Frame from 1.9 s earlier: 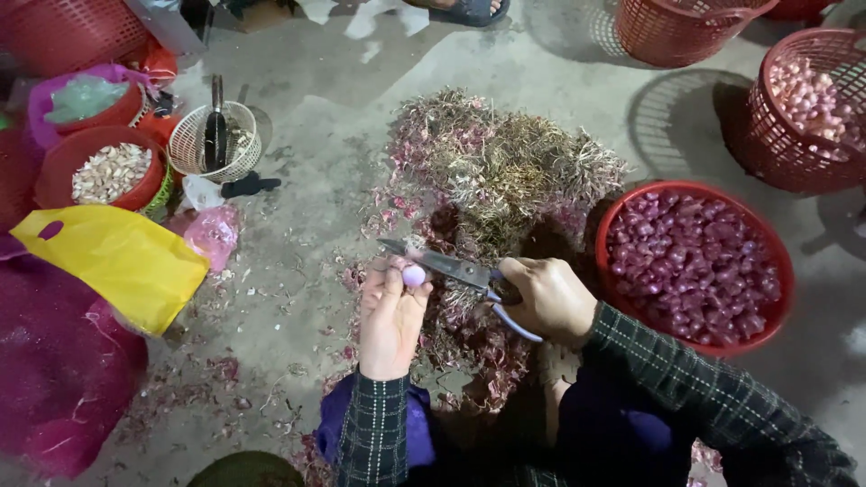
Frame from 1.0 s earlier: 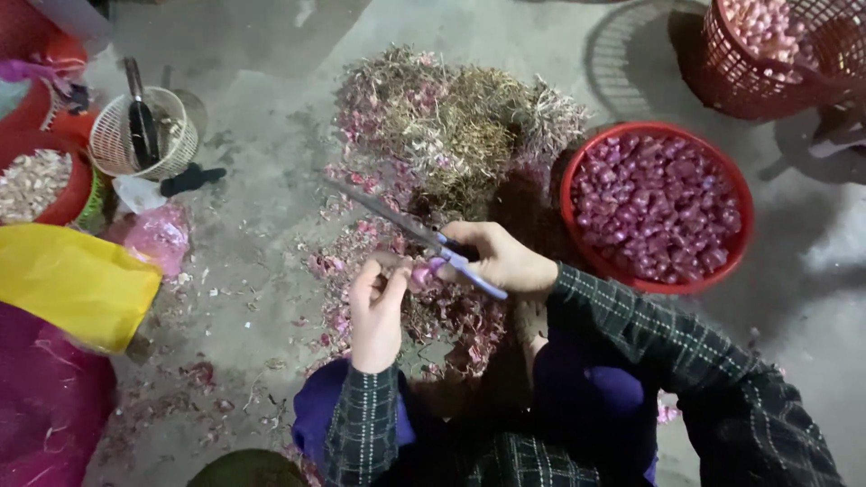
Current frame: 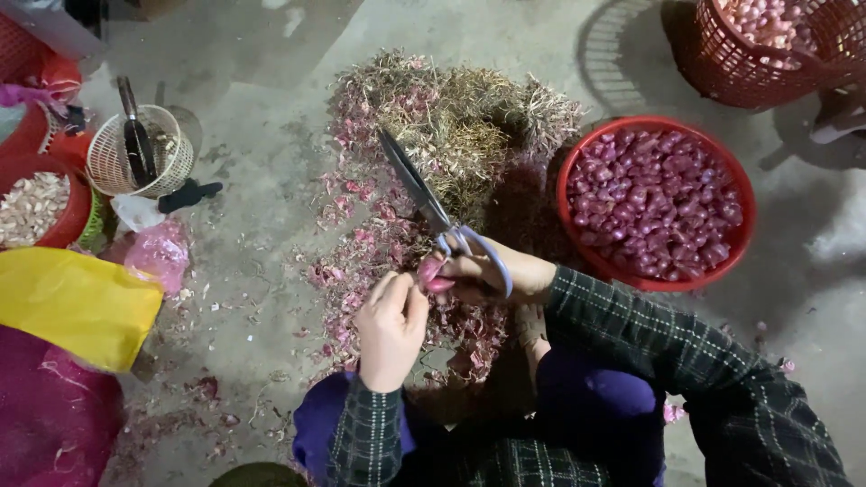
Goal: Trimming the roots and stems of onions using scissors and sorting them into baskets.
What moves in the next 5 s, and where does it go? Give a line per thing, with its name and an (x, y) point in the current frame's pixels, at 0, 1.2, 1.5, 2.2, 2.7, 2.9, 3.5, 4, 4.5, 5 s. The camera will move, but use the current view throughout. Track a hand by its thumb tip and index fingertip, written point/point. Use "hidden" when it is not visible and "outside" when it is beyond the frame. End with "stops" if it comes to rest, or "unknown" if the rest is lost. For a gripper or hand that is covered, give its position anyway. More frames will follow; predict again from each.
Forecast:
scissors with lavender handles: (442, 226) (458, 265) (456, 266) (414, 285) (433, 237) (425, 254) (424, 258) (441, 239) (451, 252) (497, 283)
purple shallot: (433, 275) (402, 291) (403, 292) (416, 278) (426, 268) (419, 277) (429, 286) (431, 290) (428, 287) (476, 293)
left hand: (414, 283)/(424, 288) (384, 283)/(389, 257) (386, 287)/(395, 271) (409, 288)/(414, 266) (418, 292)/(422, 269) (421, 295)/(416, 266) (434, 294)/(428, 272) (424, 301)/(415, 273) (440, 298)/(427, 282) (472, 317)/(469, 317)
right hand: (442, 261)/(442, 265) (491, 291)/(488, 242) (490, 289)/(492, 251) (436, 292)/(426, 256) (422, 279)/(429, 258) (431, 289)/(433, 259) (438, 290)/(442, 265) (441, 269)/(441, 270) (436, 272)/(434, 280) (475, 301)/(477, 300)

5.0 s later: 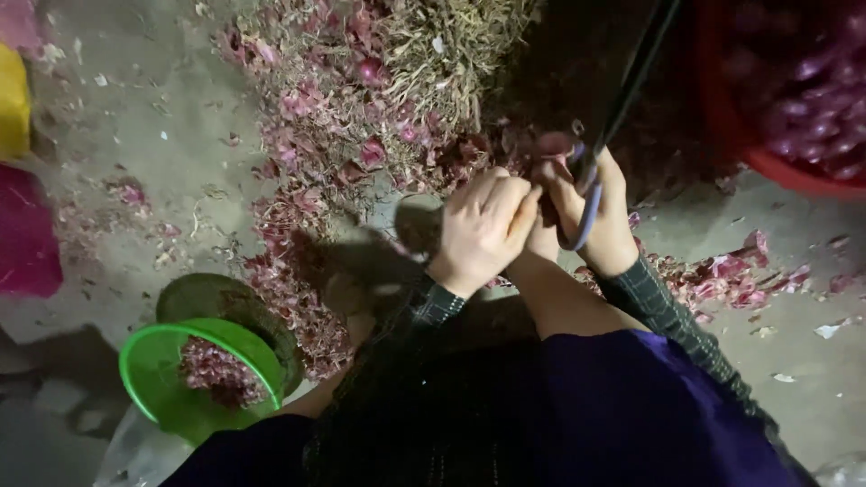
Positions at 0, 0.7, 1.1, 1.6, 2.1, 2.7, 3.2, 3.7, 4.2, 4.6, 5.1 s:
scissors with lavender handles: (599, 142) (616, 190) (577, 184) (695, 159) (568, 158) (660, 130) (613, 164) (750, 159) (589, 192) (549, 210) (504, 230)
left hand: (532, 186)/(526, 187) (495, 169)/(501, 158) (524, 190)/(525, 184) (390, 175)/(390, 160) (404, 170)/(398, 164) (470, 173)/(461, 167) (576, 188)/(590, 174) (516, 169)/(521, 143) (560, 255)/(571, 220) (367, 215)/(362, 199) (410, 213)/(411, 196)
right hand: (547, 168)/(549, 161) (579, 222)/(589, 221) (557, 211)/(568, 205) (654, 176)/(657, 147) (556, 192)/(566, 170) (659, 171)/(676, 158) (571, 198)/(593, 160) (704, 185)/(737, 166) (570, 226)/(576, 228) unknown

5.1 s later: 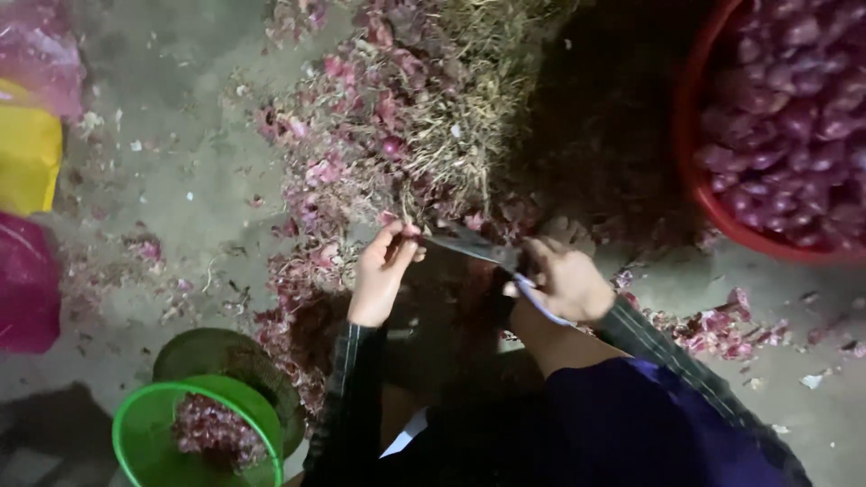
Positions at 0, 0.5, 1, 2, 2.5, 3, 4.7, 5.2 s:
scissors with lavender handles: (501, 257) (487, 247) (481, 252) (481, 216) (483, 219) (487, 226) hidden hidden
small purple shallot: (409, 231) (422, 244) (411, 230) (450, 237) (451, 230) (463, 235) hidden hidden
left hand: (411, 243)/(412, 227) (430, 253)/(426, 238) (406, 238)/(405, 219) (446, 236)/(439, 229) (458, 229)/(454, 232) (469, 244)/(467, 226) (320, 282)/(306, 268) (312, 279)/(302, 276)
right hand: (522, 291)/(523, 244) (500, 278)/(516, 248) (495, 285)/(509, 246) (461, 258)/(469, 235) (467, 255)/(473, 246) (480, 258)/(489, 240) unknown

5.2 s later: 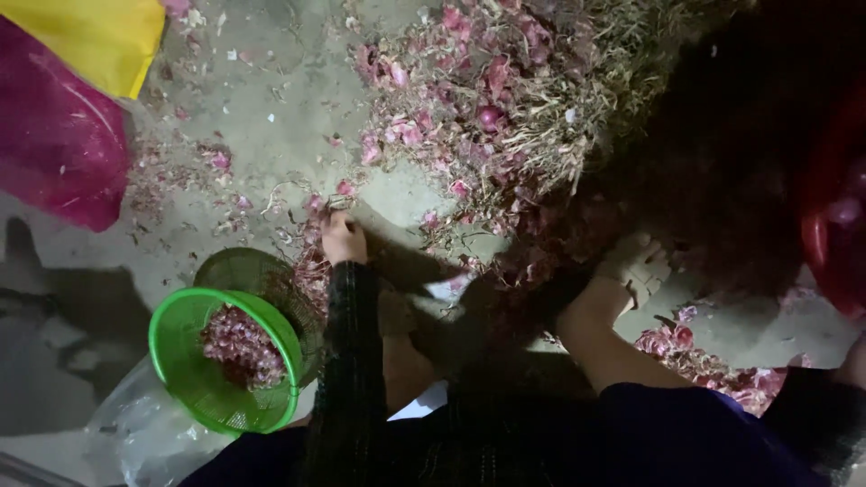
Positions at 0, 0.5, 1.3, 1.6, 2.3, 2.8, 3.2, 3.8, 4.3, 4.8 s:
scissors with lavender handles: hidden hidden (563, 255) (551, 253) (537, 226) (528, 228) (533, 223) (536, 236) (577, 206) (591, 194)
round purple shallot: (489, 116) (489, 116) (490, 154) (478, 155) (482, 169) (489, 172) (498, 179) (497, 187) (550, 212) (557, 222)
left hand: (358, 225)/(351, 219) (225, 260)/(224, 255) (497, 168)/(495, 144) (484, 162)/(483, 147) (484, 168)/(476, 156) (466, 175)/(470, 173) (479, 181)/(479, 162) (479, 185)/(481, 166) (536, 234)/(544, 190) (537, 240)/(540, 201)

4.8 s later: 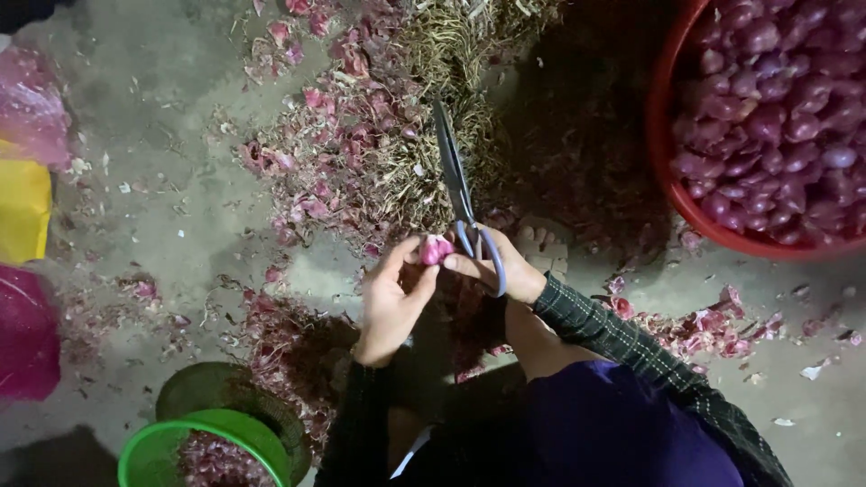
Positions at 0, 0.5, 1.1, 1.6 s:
round purple shallot: (434, 250) (438, 258) (449, 263) (449, 245)
left hand: (436, 269)/(424, 235) (443, 270)/(438, 242) (450, 278)/(453, 251) (438, 260)/(429, 232)
right hand: (447, 261)/(454, 252) (453, 258)/(461, 253) (459, 259)/(467, 253) (466, 245)/(470, 232)

